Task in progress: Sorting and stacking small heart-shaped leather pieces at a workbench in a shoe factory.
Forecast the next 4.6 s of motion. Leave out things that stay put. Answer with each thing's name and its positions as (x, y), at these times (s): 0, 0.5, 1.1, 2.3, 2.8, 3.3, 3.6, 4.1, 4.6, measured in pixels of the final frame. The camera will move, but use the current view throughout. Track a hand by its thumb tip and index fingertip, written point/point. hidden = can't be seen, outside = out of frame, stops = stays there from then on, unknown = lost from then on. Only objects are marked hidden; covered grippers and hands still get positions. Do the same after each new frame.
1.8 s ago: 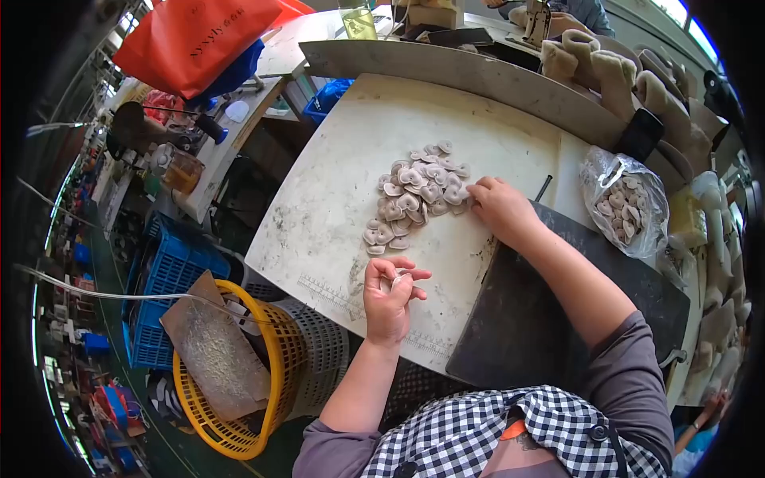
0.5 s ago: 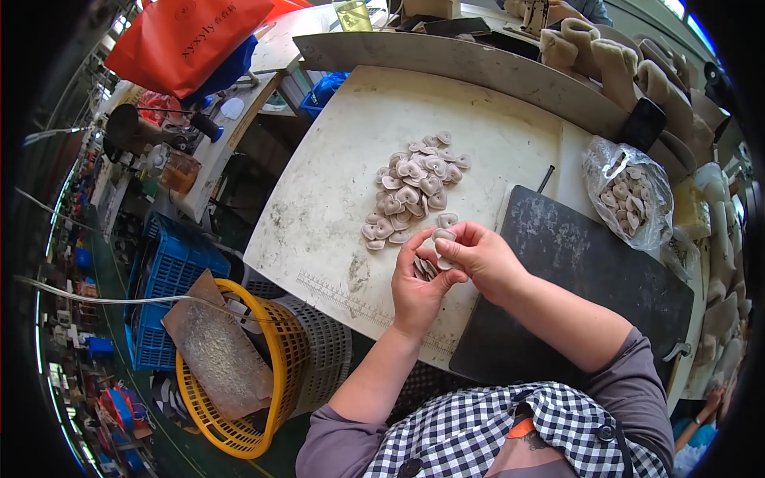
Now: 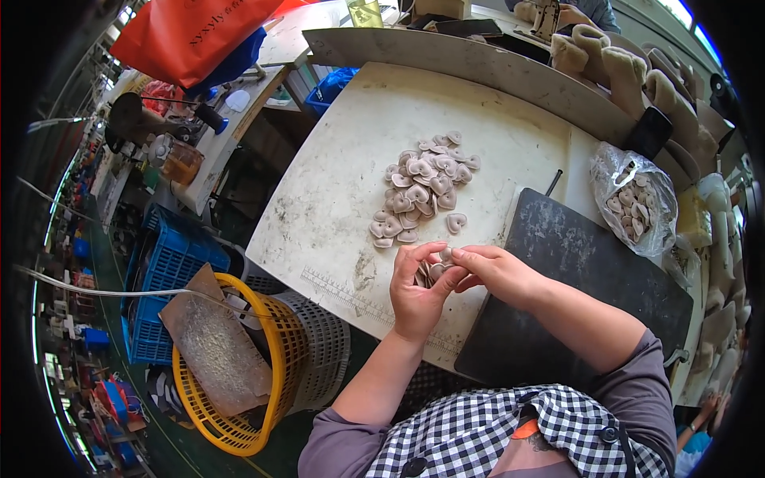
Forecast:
bunch of heart-shaped leather pieces: (429, 274) (390, 271) (420, 273) (438, 265) (419, 279) (399, 288) (407, 283) (409, 284) (410, 289)
heart-shaped leather piece: (455, 222) (466, 218) (477, 214) (470, 235) (459, 238) (464, 233) (460, 239) (428, 277) hidden
left hand: (463, 271)/(439, 247) (410, 252)/(391, 261) (436, 257)/(434, 245) (463, 267)/(446, 239) (431, 262)/(420, 260) (416, 274)/(407, 265) (427, 272)/(420, 256) (433, 280)/(422, 266) (432, 280)/(424, 278)
right hand: (457, 240)/(442, 266) (425, 207)/(435, 216) (484, 213)/(478, 201) (485, 232)/(478, 216) (475, 246)/(470, 224) (460, 244)/(456, 228) (459, 251)/(457, 233) (455, 265)/(447, 246) (584, 331)/(591, 320)

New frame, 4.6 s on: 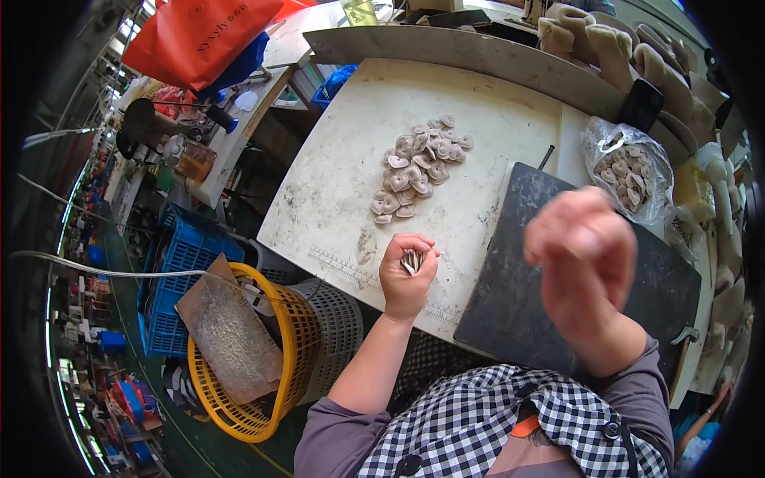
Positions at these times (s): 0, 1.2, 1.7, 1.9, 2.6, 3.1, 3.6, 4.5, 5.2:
bunch of heart-shaped leather pieces: (412, 261) (516, 283) (540, 272) (541, 273) (514, 294) (499, 286) (500, 285) (501, 284) (529, 250)
left hand: (434, 251)/(425, 249) (528, 268)/(524, 258) (548, 275)/(549, 251) (536, 298)/(544, 244) (520, 301)/(521, 284) (495, 274)/(496, 267) (528, 288)/(520, 264) (511, 273)/(502, 268) (547, 253)/(540, 241)

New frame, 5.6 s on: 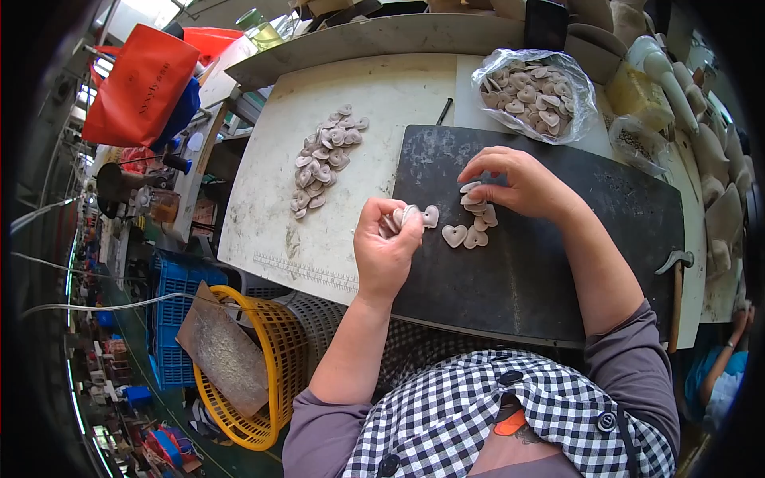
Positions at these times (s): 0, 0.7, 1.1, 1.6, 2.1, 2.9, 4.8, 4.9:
bunch of heart-shaped leather pieces: (400, 219) (413, 235) (413, 252) (401, 259) (403, 256) (399, 276) hidden (401, 276)
small stack of leather hearts: hidden (436, 222) (434, 211) (444, 197) (444, 198) (481, 165) (482, 159) (482, 159)
heart-shaped leather piece: hidden hidden hidden hidden hidden (484, 198) (491, 205) (501, 205)
left hand: (418, 216)/(403, 217) (447, 238)/(427, 211) (389, 218)/(428, 210) (396, 262)/(408, 215) (386, 237)/(405, 227) (391, 240)/(408, 247) unknown
right hand: (476, 194)/(469, 179) (447, 214)/(440, 203) (443, 204)/(441, 196) (453, 190)/(447, 181) (451, 192)/(444, 182) (484, 158)/(481, 150) (492, 229)/(484, 204) (500, 230)/(488, 208)

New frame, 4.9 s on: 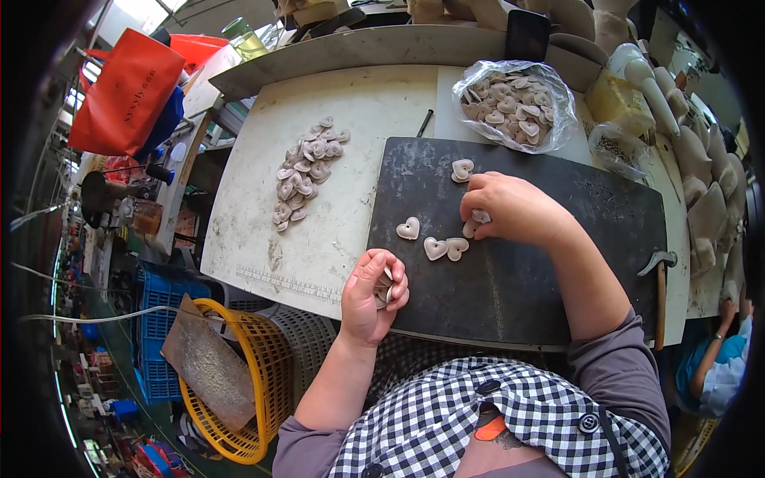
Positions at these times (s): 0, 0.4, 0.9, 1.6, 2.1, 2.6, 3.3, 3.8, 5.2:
bunch of heart-shaped leather pieces: (382, 288) (383, 286) (388, 273) (400, 288) (405, 295) (396, 300) (395, 302) (402, 289) (403, 292)
overlapping leather hearts: (443, 247) (443, 248) hidden hidden hidden (461, 243) stops
heart-shaped leather piece: (480, 215) (495, 197) stops
heart-shaped leather piece: (470, 228) (481, 225) (498, 221) stops
small stack of leather hearts: hidden (508, 185) (508, 185) (508, 185) (508, 185) hidden hidden (502, 200) (528, 226)
left hand: (375, 254)/(388, 261) (371, 253)/(388, 260) (355, 249)/(392, 232) (376, 263)/(411, 232) (370, 257)/(418, 249) (381, 261)/(402, 273) (385, 261)/(401, 286) (369, 260)/(410, 250) (388, 269)/(409, 249)
right hand: (480, 239)/(468, 218) (457, 263)/(440, 244) (432, 284)/(420, 260) (433, 271)/(399, 260) (432, 242)/(411, 233) (452, 199)/(447, 190) (502, 193)/(501, 173) (495, 207)/(491, 192) (519, 241)/(526, 220)

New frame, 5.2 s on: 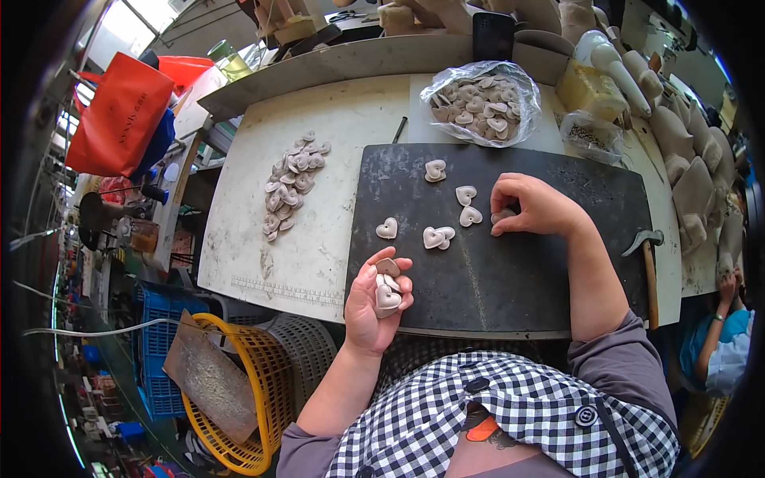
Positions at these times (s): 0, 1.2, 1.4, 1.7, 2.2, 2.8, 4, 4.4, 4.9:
bunch of heart-shaped leather pieces: (386, 289) (405, 276) (407, 276) (400, 278) (401, 277) (435, 271) hidden hidden hidden
heart-shaped leather piece: (465, 195) (465, 195) (465, 195) (465, 195) (465, 195) (465, 195) (465, 195) (465, 195) (492, 212)
left hand: (371, 268)/(390, 249) (425, 271)/(412, 254) (427, 275)/(416, 255) (416, 276)/(406, 254) (406, 278)/(406, 243) (446, 286)/(441, 254) (445, 288)/(450, 277) stops
right hand: (497, 233)/(502, 213) (434, 295)/(429, 265) (435, 295)/(432, 263) (466, 202)/(471, 198) (439, 275)/(431, 256) (466, 233)/(463, 221) (496, 235)/(506, 226) (473, 224)/(471, 193) (479, 214)/(485, 207)

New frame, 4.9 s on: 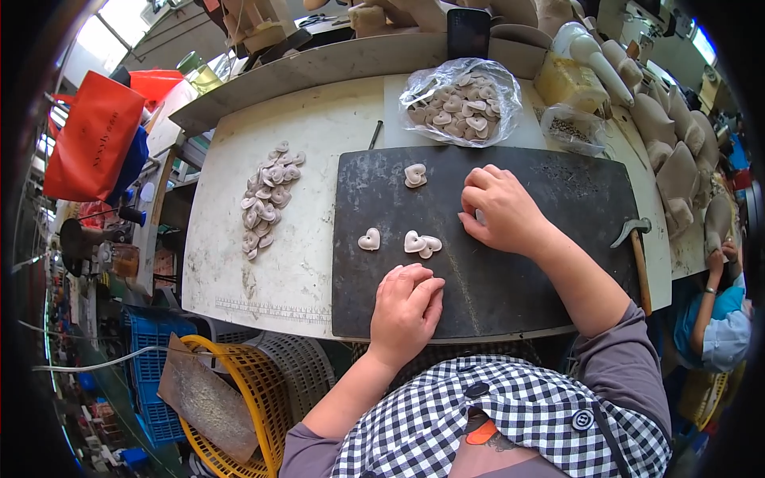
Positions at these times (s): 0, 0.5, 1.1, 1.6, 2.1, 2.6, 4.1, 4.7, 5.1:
bunch of heart-shaped leather pieces: hidden hidden (421, 295) (421, 295) (404, 292) (392, 293) stops
overlapping leather hearts: (421, 244) (421, 244) (418, 245) (440, 218) (440, 215) (440, 215) hidden hidden hidden
heart-shaped leather piece: hidden hidden hidden hidden (416, 281) (417, 268) (419, 233) stops
left hand: (437, 293)/(439, 284) (439, 293)/(441, 284) (436, 293)/(432, 268) (437, 294)/(400, 261) (415, 295)/(402, 281) (428, 299)/(381, 266) (431, 314)/(380, 298) (430, 313)/(382, 298) unknown
right hand: (466, 217)/(471, 210) (429, 199)/(419, 185) (425, 257)/(414, 235) (441, 256)/(430, 247) (435, 285)/(416, 281) (430, 283)/(419, 274) (427, 246)/(421, 234) (430, 247)/(416, 222) (430, 247)/(421, 238)

